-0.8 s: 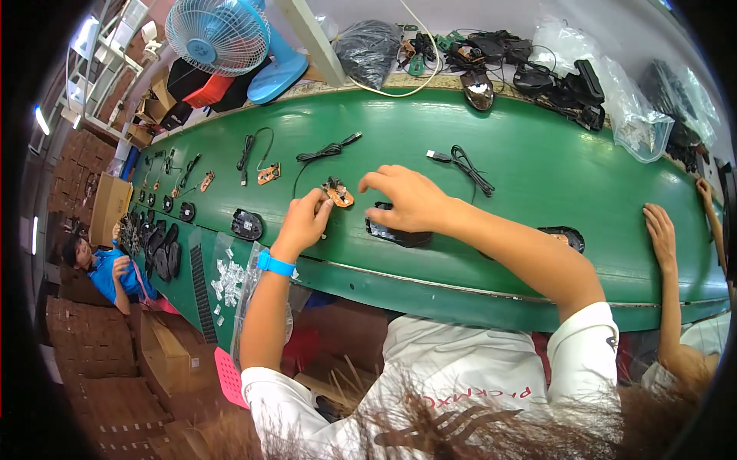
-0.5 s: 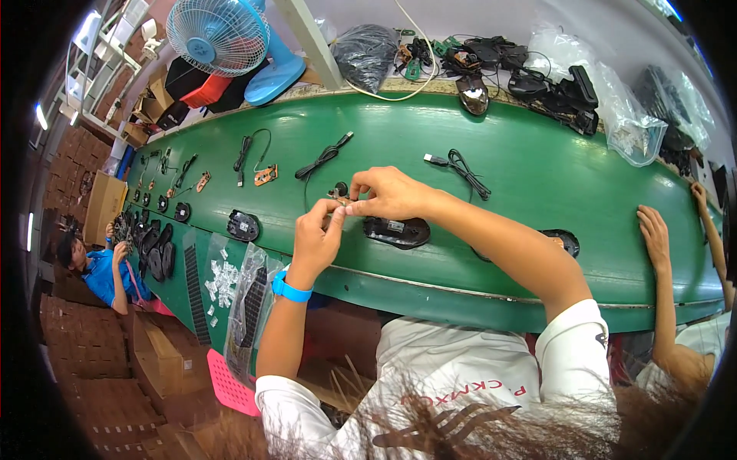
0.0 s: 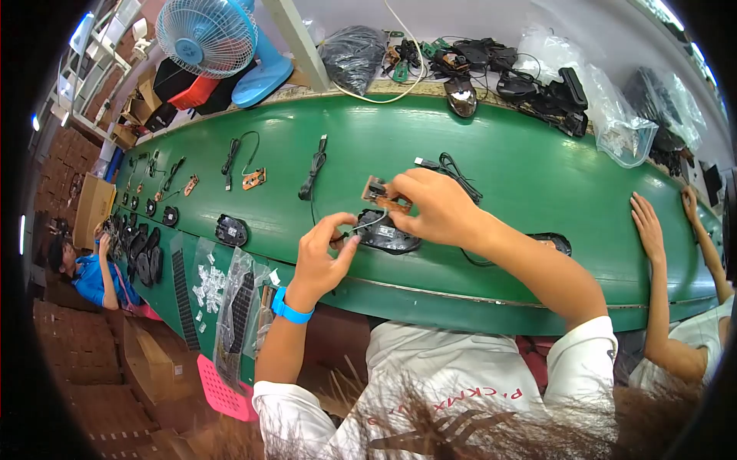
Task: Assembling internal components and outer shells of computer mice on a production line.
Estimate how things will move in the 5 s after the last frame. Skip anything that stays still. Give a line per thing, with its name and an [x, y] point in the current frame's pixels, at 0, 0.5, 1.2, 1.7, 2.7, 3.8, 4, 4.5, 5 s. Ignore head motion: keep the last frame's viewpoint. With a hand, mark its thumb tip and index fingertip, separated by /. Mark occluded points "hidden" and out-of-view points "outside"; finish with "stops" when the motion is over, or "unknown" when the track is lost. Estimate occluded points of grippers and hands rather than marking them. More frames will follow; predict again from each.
orange circuit board with black USB cable: [386, 197] [399, 219] [398, 232] [405, 230] [400, 226] [406, 230] [407, 231] [409, 237] [411, 240]
black mouse bottom shell: [388, 233] [388, 233] [388, 233] [388, 233] [400, 233] [405, 234] [406, 235] [409, 237] [412, 239]
left hand: [355, 234]/[351, 223] [350, 232]/[348, 225] [359, 224]/[357, 221] [362, 223]/[360, 221] [383, 263]/[392, 242] [387, 265]/[400, 245] [388, 266]/[400, 246] [379, 272]/[400, 252] [376, 270]/[392, 249]
right hand: [394, 219]/[392, 199] [413, 241]/[411, 224] [403, 255]/[405, 241] [410, 249]/[416, 241] [419, 244]/[409, 224] [423, 249]/[406, 233] [426, 250]/[409, 235] [429, 257]/[413, 239] [433, 269]/[418, 243]

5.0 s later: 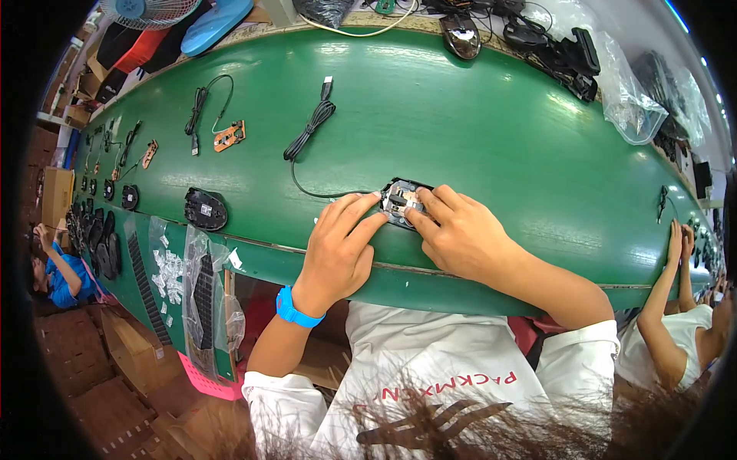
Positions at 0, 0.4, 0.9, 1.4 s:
orange circuit board with black USB cable: [403, 202] [409, 202] [419, 208] [421, 211]
black mouse bottom shell: [410, 205] [415, 206] [424, 210] [425, 213]
left hand: [361, 241]/[382, 215] [372, 233]/[399, 214] stops
right hand: [429, 237]/[412, 207] [431, 246]/[414, 211] [459, 256]/[439, 222] [461, 251]/[447, 224]

